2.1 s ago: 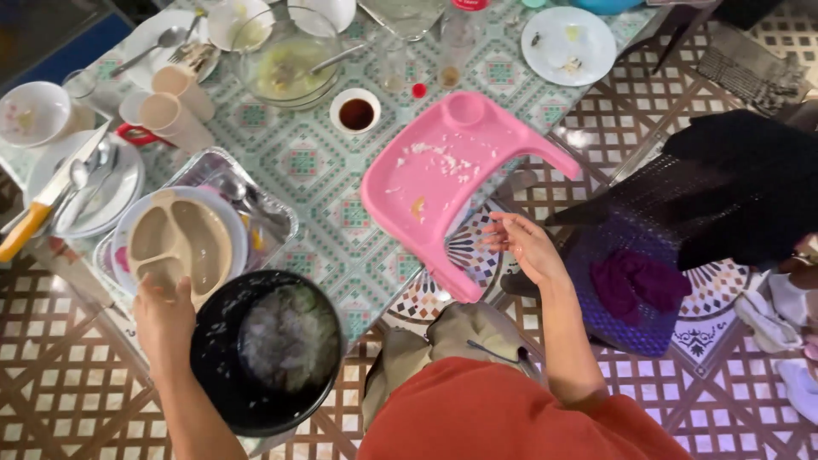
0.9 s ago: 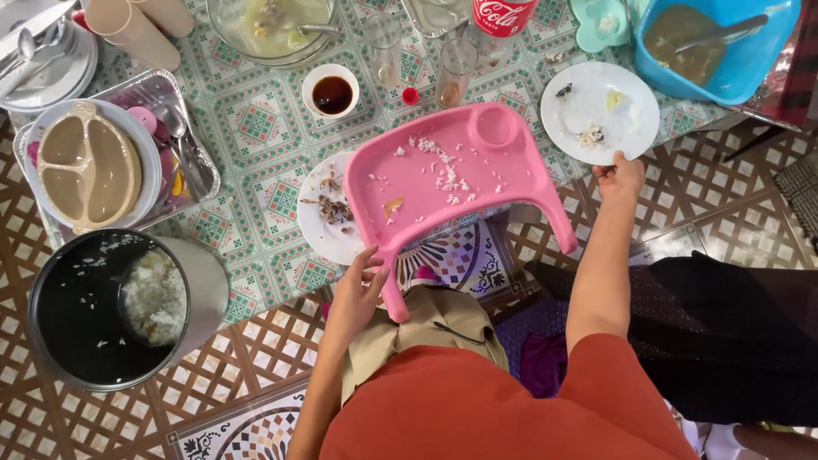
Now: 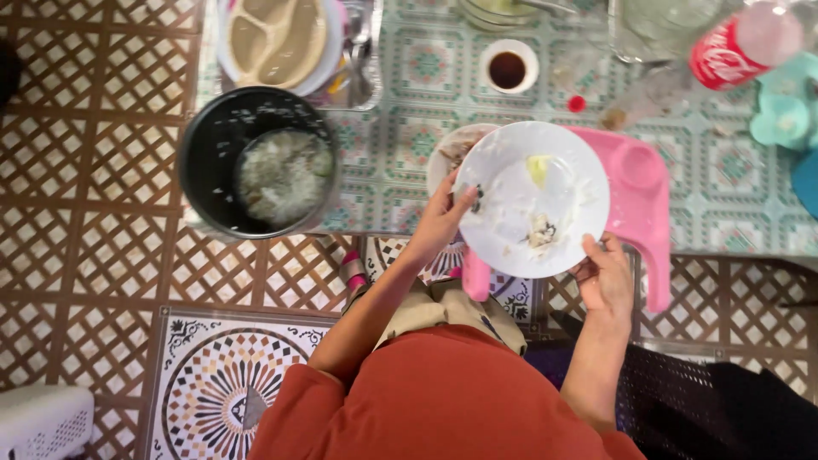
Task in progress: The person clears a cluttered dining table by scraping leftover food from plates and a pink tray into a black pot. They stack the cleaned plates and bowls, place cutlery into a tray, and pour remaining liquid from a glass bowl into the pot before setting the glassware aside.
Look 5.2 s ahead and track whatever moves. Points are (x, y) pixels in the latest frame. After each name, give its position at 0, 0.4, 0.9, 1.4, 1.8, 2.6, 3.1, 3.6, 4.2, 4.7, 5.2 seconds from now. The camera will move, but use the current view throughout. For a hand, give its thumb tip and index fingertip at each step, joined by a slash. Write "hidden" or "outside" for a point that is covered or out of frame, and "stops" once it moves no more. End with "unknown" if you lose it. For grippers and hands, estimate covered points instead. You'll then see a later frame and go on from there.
white round plate: (532, 199) (372, 169) (205, 143) (185, 140) (191, 145) (159, 157) (154, 160) (170, 161) (169, 170) (161, 168) (178, 175)
left hand: (470, 188)/(463, 165) (280, 161)/(312, 148) (108, 147)/(155, 137) (98, 138)/(149, 129) (118, 163)/(146, 152) (88, 165)/(130, 157) (90, 183)/(129, 181) (101, 181)/(138, 175) (99, 180)/(138, 176) (92, 188)/(131, 187) (106, 189)/(149, 188)
right hand: (590, 236)/(593, 237) (442, 188)/(449, 173) (224, 138)/(250, 78) (139, 191)/(109, 152) (212, 190)/(187, 169) (199, 214)/(209, 153) (211, 194)/(232, 139) (125, 284)/(110, 205) (179, 192)/(197, 137) (141, 220)/(149, 169) (111, 220)/(118, 158)

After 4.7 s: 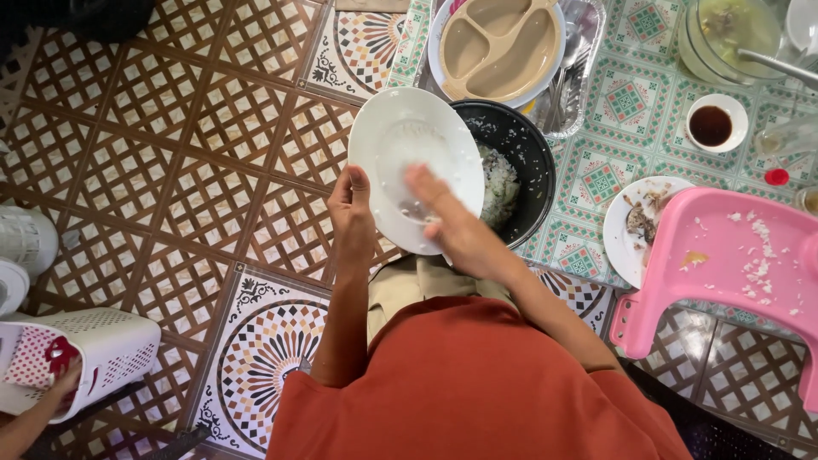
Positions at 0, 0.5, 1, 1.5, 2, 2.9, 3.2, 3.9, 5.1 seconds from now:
white round plate: (415, 170) (423, 178) (406, 180) (424, 175) (395, 167) (396, 173) (402, 178) (411, 180) (391, 180)
left hand: (351, 177)/(373, 179) (360, 180)/(382, 182) (347, 184)/(371, 178) (359, 181)/(383, 184) (326, 177)/(354, 180) (329, 178)/(360, 175) (331, 183)/(361, 177) (338, 179)/(369, 181) (312, 186)/(335, 174)
right hand: (432, 230)/(411, 170) (382, 218)/(383, 152) (432, 181)/(453, 139) (387, 252)/(376, 183) (423, 282)/(421, 224) (435, 286)/(431, 213) (463, 226)/(472, 163) (430, 281)/(425, 198) (515, 182)/(529, 150)

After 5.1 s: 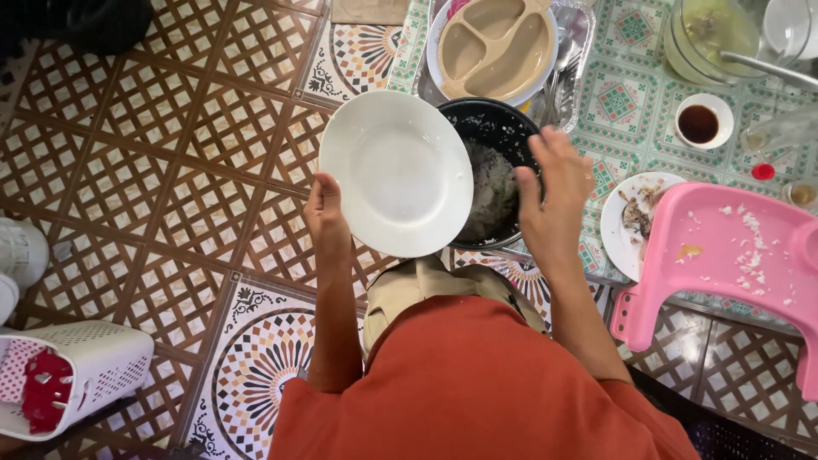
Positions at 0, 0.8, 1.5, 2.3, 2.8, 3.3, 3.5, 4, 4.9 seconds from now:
white round plate: (395, 172) (378, 157) (379, 89) (482, 46) (479, 52) (479, 52) (479, 52) hidden hidden
tan divided plate: (495, 45) (495, 45) (561, 5) (607, 82) (541, 42) (484, 45) stops
pink high-chair tray: (736, 248) (736, 248) (736, 248) (736, 248) (736, 248) (736, 248) (736, 248) (736, 248) (748, 262)
left hand: (317, 180)/(339, 169) (290, 182)/(315, 173) (296, 91)/(315, 85) (428, 35)/(430, 40) (449, 56)/(425, 90) (427, 58)/(428, 91) (429, 57)/(426, 89) (554, 39)/outside (667, 243)/(639, 230)
right hand: (516, 172)/(528, 143) (537, 80)/(545, 87) (581, 69)/(572, 71) (618, 132)/(602, 135) (565, 94)/(556, 97) (512, 80)/(507, 86) (517, 76)/(510, 89) (611, 172)/(593, 163) (783, 277)/(788, 270)

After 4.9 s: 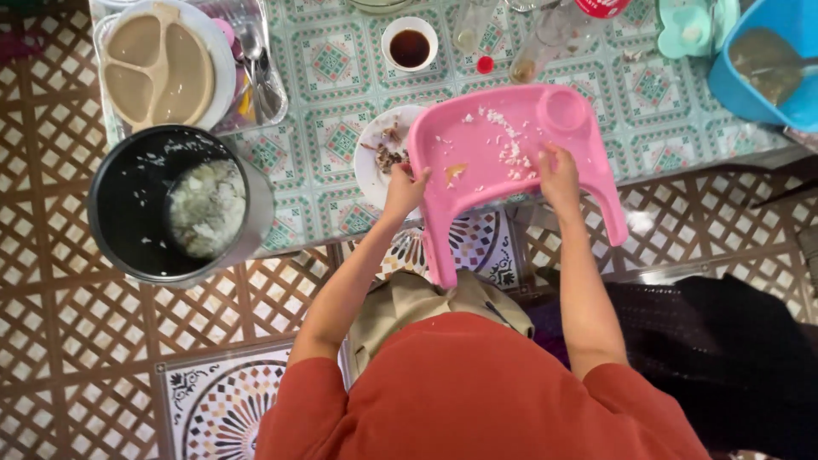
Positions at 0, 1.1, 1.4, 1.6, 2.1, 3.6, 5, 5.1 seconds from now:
pink high-chair tray: (505, 151) (367, 135) (282, 135) (181, 151) outside outside outside outside
left hand: (432, 167)/(413, 165) (278, 177)/(293, 186) (194, 185)/(218, 204) (92, 203)/(133, 218) outside outside outside outside
right hand: (535, 150)/(541, 141) (282, 143)/(299, 89) (191, 193)/(167, 174) (154, 243)/(134, 226) (54, 339)/(41, 331) (57, 340)/(7, 310) outside outside

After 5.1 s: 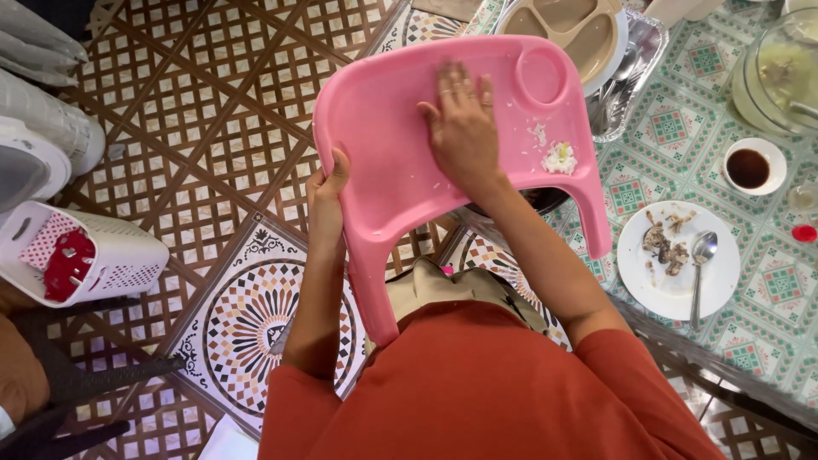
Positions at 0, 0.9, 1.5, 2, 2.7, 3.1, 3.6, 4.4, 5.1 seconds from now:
pink high-chair tray: (454, 128) (447, 111) (404, 139) (373, 161) (370, 163) (369, 154) (363, 158) (365, 162) (375, 161)
left hand: (343, 150)/(358, 183) (329, 134)/(357, 148) (283, 130)/(303, 172) (252, 150)/(274, 187) (257, 145)/(281, 179) (256, 136)/(272, 181) (248, 143)/(266, 183) (252, 151)/(271, 191) (259, 150)/(275, 187)
right hand: (422, 101)/(437, 63) (394, 237)/(391, 196) (483, 217)/(483, 190) (507, 172)/(508, 159) (451, 233)/(440, 191) (519, 169)/(519, 140) (505, 218)/(496, 205) (499, 215)/(489, 205) (542, 125)/(542, 112)

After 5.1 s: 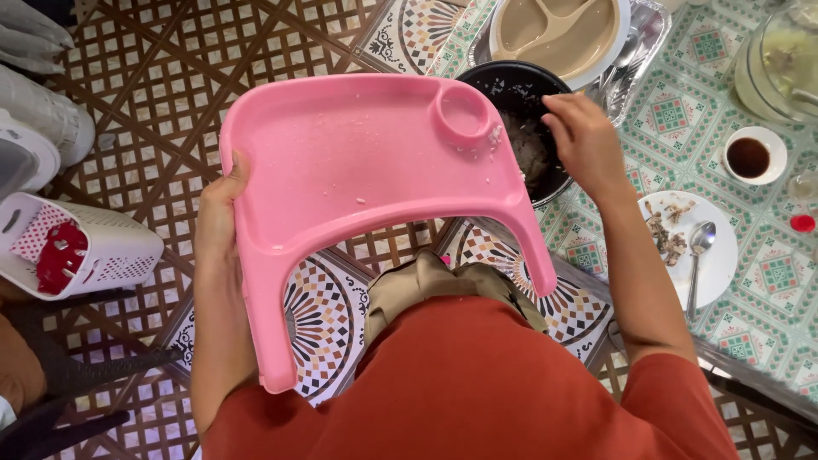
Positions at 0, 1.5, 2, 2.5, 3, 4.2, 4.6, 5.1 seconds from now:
pink high-chair tray: (369, 155) (362, 145) (363, 144) (366, 143) (374, 144) (329, 136) outside outside
left hand: (248, 144)/(266, 182) (247, 127)/(272, 170) (243, 126)/(265, 170) (248, 123)/(273, 167) (257, 130)/(276, 174) (175, 172)/(202, 145) (225, 45)/(259, 19) outside
right hand: (543, 115)/(543, 102) (482, 192)/(469, 154) (485, 166)/(483, 151) (479, 190)/(469, 175) (526, 142)/(526, 131) (610, 142)/(620, 114) (672, 168)/(669, 158) (705, 241)/(705, 229)

